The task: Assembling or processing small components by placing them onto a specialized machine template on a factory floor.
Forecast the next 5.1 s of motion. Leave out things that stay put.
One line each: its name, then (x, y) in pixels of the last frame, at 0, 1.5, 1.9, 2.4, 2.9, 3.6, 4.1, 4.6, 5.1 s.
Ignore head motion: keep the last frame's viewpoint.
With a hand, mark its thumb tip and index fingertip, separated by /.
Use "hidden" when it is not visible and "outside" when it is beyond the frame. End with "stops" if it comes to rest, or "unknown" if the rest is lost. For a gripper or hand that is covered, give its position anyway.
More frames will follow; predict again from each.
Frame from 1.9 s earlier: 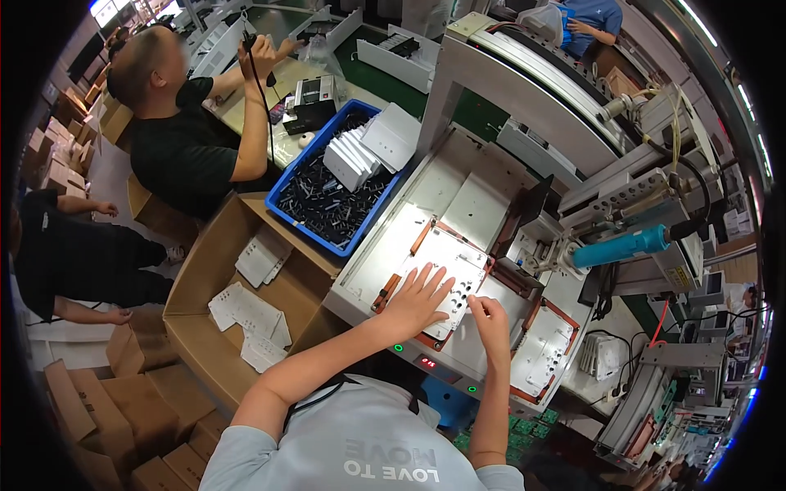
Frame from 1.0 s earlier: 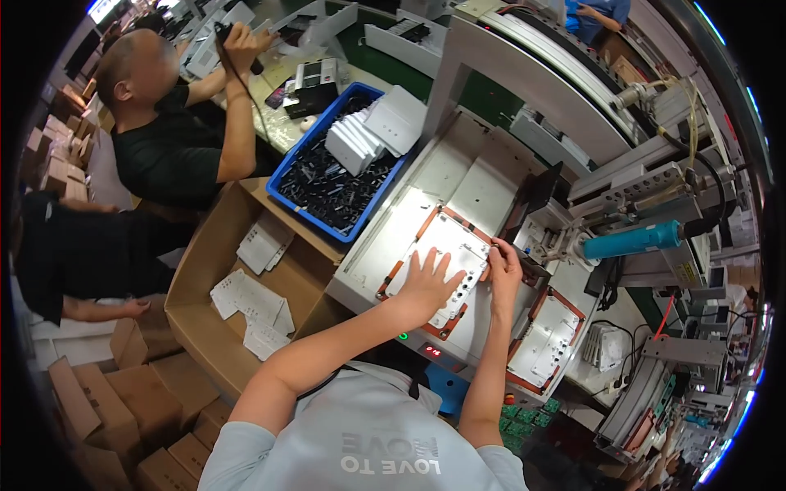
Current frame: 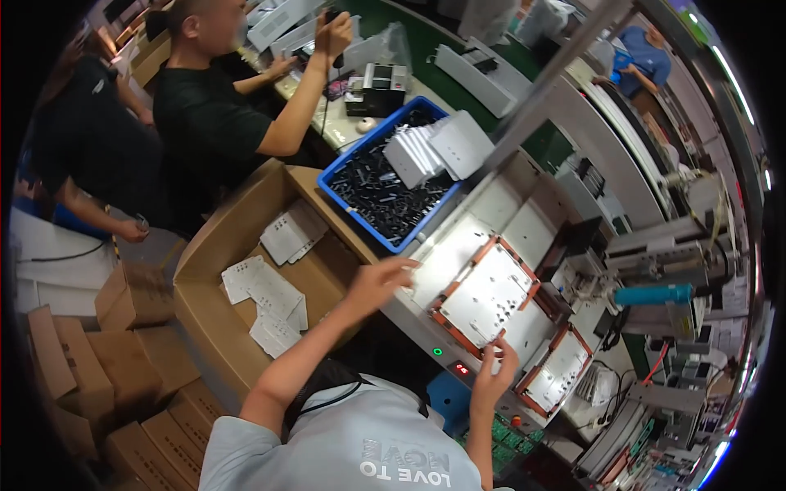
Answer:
white ribbed metal plate: (275, 335) (286, 333) (282, 331) (253, 252) (323, 270) (308, 247) (278, 251) (266, 252) (297, 264)
small white cover plate: (404, 161) (404, 161) (404, 161) (404, 161) (404, 161) (404, 161) (404, 161) (414, 157) (333, 290)
small black plastic clip: hidden hidden (378, 250) (355, 262) (375, 263) (349, 248) (320, 250) (314, 254) hidden
left hand: (407, 279)/(414, 265) (290, 332)/(275, 347) (283, 333)/(272, 340) (270, 292)/(278, 285) (327, 315)/(339, 306) (284, 270)/(303, 258) (280, 267)/(284, 260) (271, 263)/(279, 259) (316, 261)/(328, 260)
right hand: (492, 347)/(497, 338) (426, 214)/(424, 207) (375, 230)/(374, 227) (361, 257)/(358, 261) (378, 271)/(387, 265) (346, 249)/(345, 237) (401, 180)/(405, 154) (421, 178)/(425, 146) (377, 298)/(320, 280)

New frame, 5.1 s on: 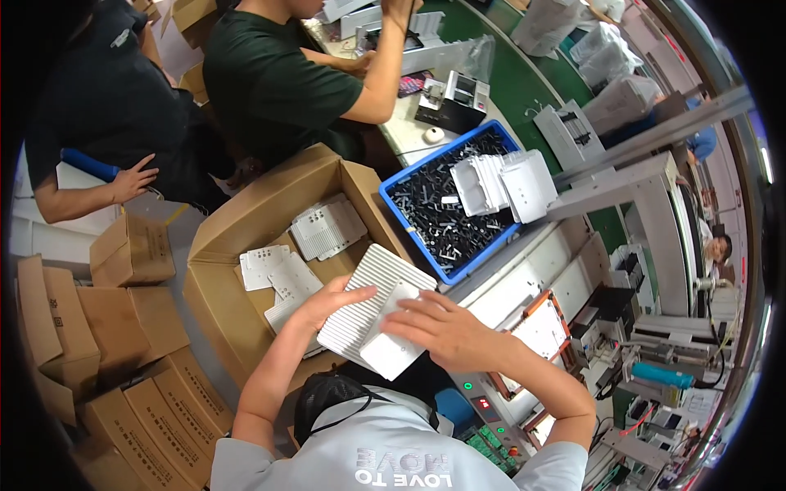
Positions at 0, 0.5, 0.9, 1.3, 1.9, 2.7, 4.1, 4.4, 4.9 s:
white ribbed metal plate: (375, 308) (425, 358) (457, 371) (436, 338) (442, 353) (418, 334) (494, 420) (499, 418) (510, 414)
small white cover plate: (398, 331) (443, 386) (485, 390) (450, 346) (458, 361) (431, 340) (502, 432) (508, 429) (517, 426)
left hand: (371, 288)/(378, 284) (424, 335)/(427, 327) (435, 343)/(436, 331) (432, 332)/(428, 308) (439, 346)/(435, 323) (413, 319)/(417, 312) (493, 412)/(489, 399) (497, 410)/(494, 398) (511, 406)/(509, 394)
right hand: (435, 340)/(386, 320) (459, 380)/(431, 367) (466, 408)/(464, 388) (548, 435)/(556, 432) (543, 444)/(548, 441) (431, 393)/(451, 374) (581, 401)/(581, 399) (573, 408)/(572, 406) (573, 426)/(571, 427)

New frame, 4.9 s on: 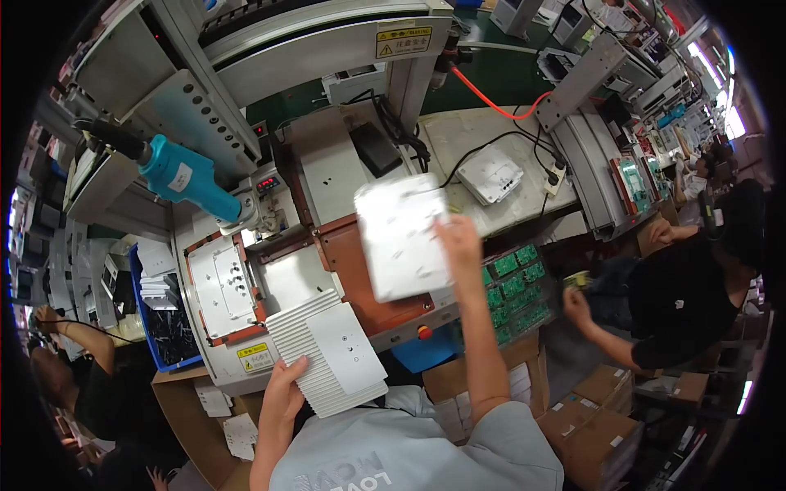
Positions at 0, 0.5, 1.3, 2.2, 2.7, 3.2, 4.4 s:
white ribbed metal plate: (404, 237) (501, 172) (498, 172) (498, 172) (498, 172) (498, 172) hidden
white ribbed metal plate: (325, 352) (337, 321) (388, 277) (373, 269) (347, 261) stops
white ribbed metal plate: (240, 432) (240, 432) (240, 432) (240, 432) (240, 432) (240, 432) (287, 431)
small white cover plate: (348, 349) (363, 315) hidden hidden hidden hidden hidden
left hand: (302, 359)/(306, 342) (319, 328)/(323, 316) (358, 311)/(402, 294) (395, 303)/(385, 267) (345, 335)/(347, 303) (238, 395)/(237, 380) (321, 430)/(317, 428)
right hand: (439, 223)/(449, 220) (519, 172)/(527, 183) (428, 252)/(413, 253) (397, 210)/(390, 204) (437, 256)/(433, 241) (438, 298)/(439, 290) (413, 327)/(410, 333)

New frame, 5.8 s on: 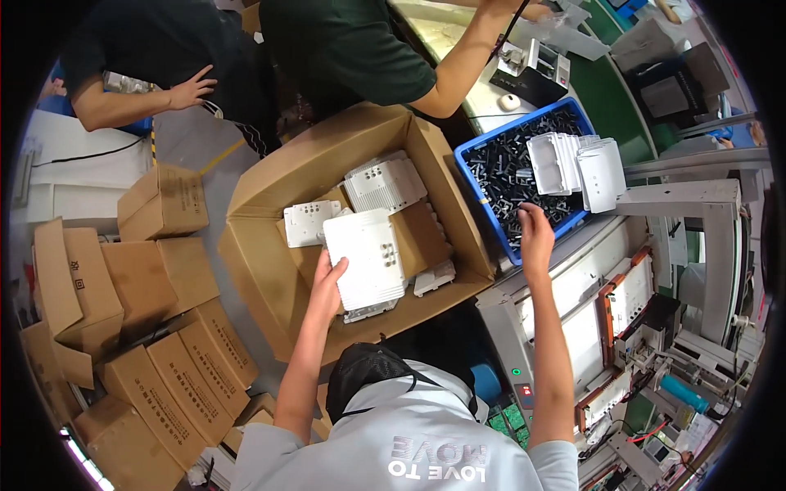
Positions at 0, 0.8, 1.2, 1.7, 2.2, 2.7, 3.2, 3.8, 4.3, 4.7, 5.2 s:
white ribbed metal plate: (631, 295) (631, 295) (631, 295) (631, 295) (631, 295) (631, 295) (631, 295) (631, 295) (631, 295) (587, 342) (585, 444)
white ribbed metal plate: (365, 258) (440, 250) (435, 246) (401, 242) (405, 241) (473, 290) (500, 327) (491, 315) (493, 325) (493, 311) (514, 299)
small white cover plate: (545, 164) (545, 164) (545, 164) (545, 162) (545, 172) (506, 304) (528, 341) (516, 324) (515, 334) (513, 318) (532, 304)
small black plastic clip: (521, 210) (475, 257) (474, 247) (433, 236) (438, 238) hidden hidden hidden hidden hidden hidden
left hand: (346, 259)/(344, 245) (424, 260)/(419, 239) (416, 251)/(413, 232) (375, 234)/(378, 218) (377, 236)/(380, 222) (454, 280)/(458, 265) (485, 316)/(488, 295) (491, 312)/(491, 288) (495, 323)/(495, 300) (496, 312)/(500, 293) (527, 304)/(526, 289)
right hand: (523, 212)/(524, 206) (480, 260)/(490, 253) (469, 249)/(487, 235) (556, 190)/(551, 171) (557, 191)/(560, 181) (518, 272)/(522, 265) (525, 311)/(563, 294) (547, 372)/(561, 363) (604, 320)/(598, 322) (565, 344)/(573, 349) (573, 447)/(576, 434)

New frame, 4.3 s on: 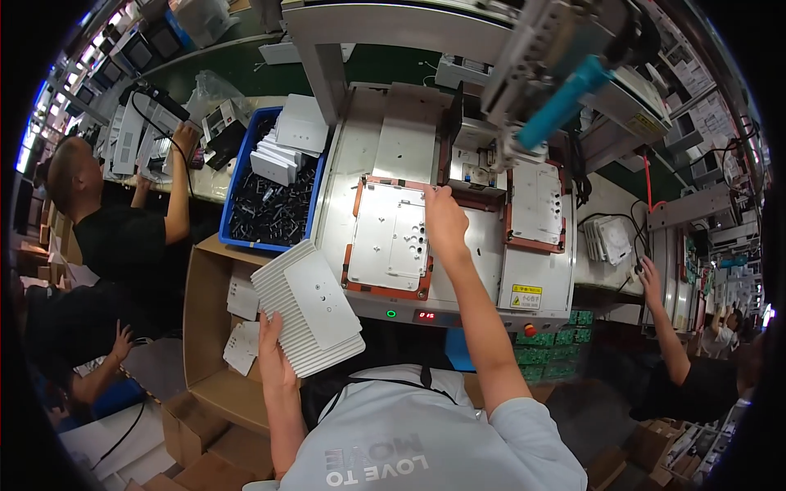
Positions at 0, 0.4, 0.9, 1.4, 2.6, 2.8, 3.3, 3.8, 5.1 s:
white ribbed metal plate: (391, 237) (390, 233) (523, 300) (604, 244) (610, 237) stops
white ribbed metal plate: (307, 309) (305, 301) (310, 280) (333, 278) (400, 244) (395, 236) (387, 235) (387, 213) (387, 213)
small white cover plate: (322, 300) (318, 291) (323, 269) (351, 266) hidden hidden hidden hidden hidden
left hand: (274, 314)/(277, 298) (272, 306)/(279, 290) (272, 283)/(286, 269) (291, 286)/(305, 273) (363, 261)/(400, 246) (382, 249)/(399, 225) (420, 272)/(412, 226) (418, 261)/(415, 224) (352, 282)/(349, 277)
right hand: (427, 189)/(441, 192) (404, 251)/(425, 243) (557, 304)/(553, 287) (612, 256)/(609, 262) (447, 238)/(433, 237) (439, 232)/(430, 232) (435, 232)/(441, 249) (439, 194)/(438, 185) (420, 292)/(421, 284)

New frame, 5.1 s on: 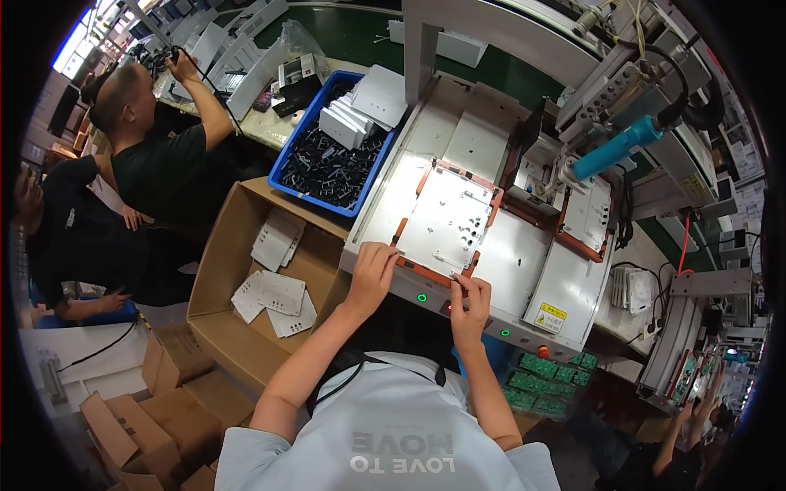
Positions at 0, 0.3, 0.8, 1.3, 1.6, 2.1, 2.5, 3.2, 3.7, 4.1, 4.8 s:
white ribbed metal plate: (280, 293) (280, 293) (280, 293) (283, 294) (287, 297) (288, 283) (253, 278) (273, 246) (369, 287) (390, 280) (334, 281)
small black plastic clip: hidden hidden hidden hidden hidden (350, 186) (384, 302) (416, 327) (443, 280) (442, 278) (394, 253)
left hand: (395, 257)/(394, 251) (380, 261)/(378, 245) (285, 310)/(283, 307) (292, 314)/(294, 319) (300, 310)/(291, 330) (302, 305)/(302, 314) (264, 306)/(267, 300) (249, 270)/(248, 265) (332, 298)/(353, 292) (327, 262)/(366, 243) (341, 276)/(338, 254)
right hand: (455, 285)/(459, 278) (449, 298)/(456, 295) (421, 304)/(429, 315) (331, 281)/(341, 279) (331, 192)/(336, 190) (343, 191)/(350, 186) (380, 307)/(385, 299) (416, 332)/(423, 325) (439, 285)/(438, 281) (435, 284)/(437, 284) (405, 262)/(402, 247)

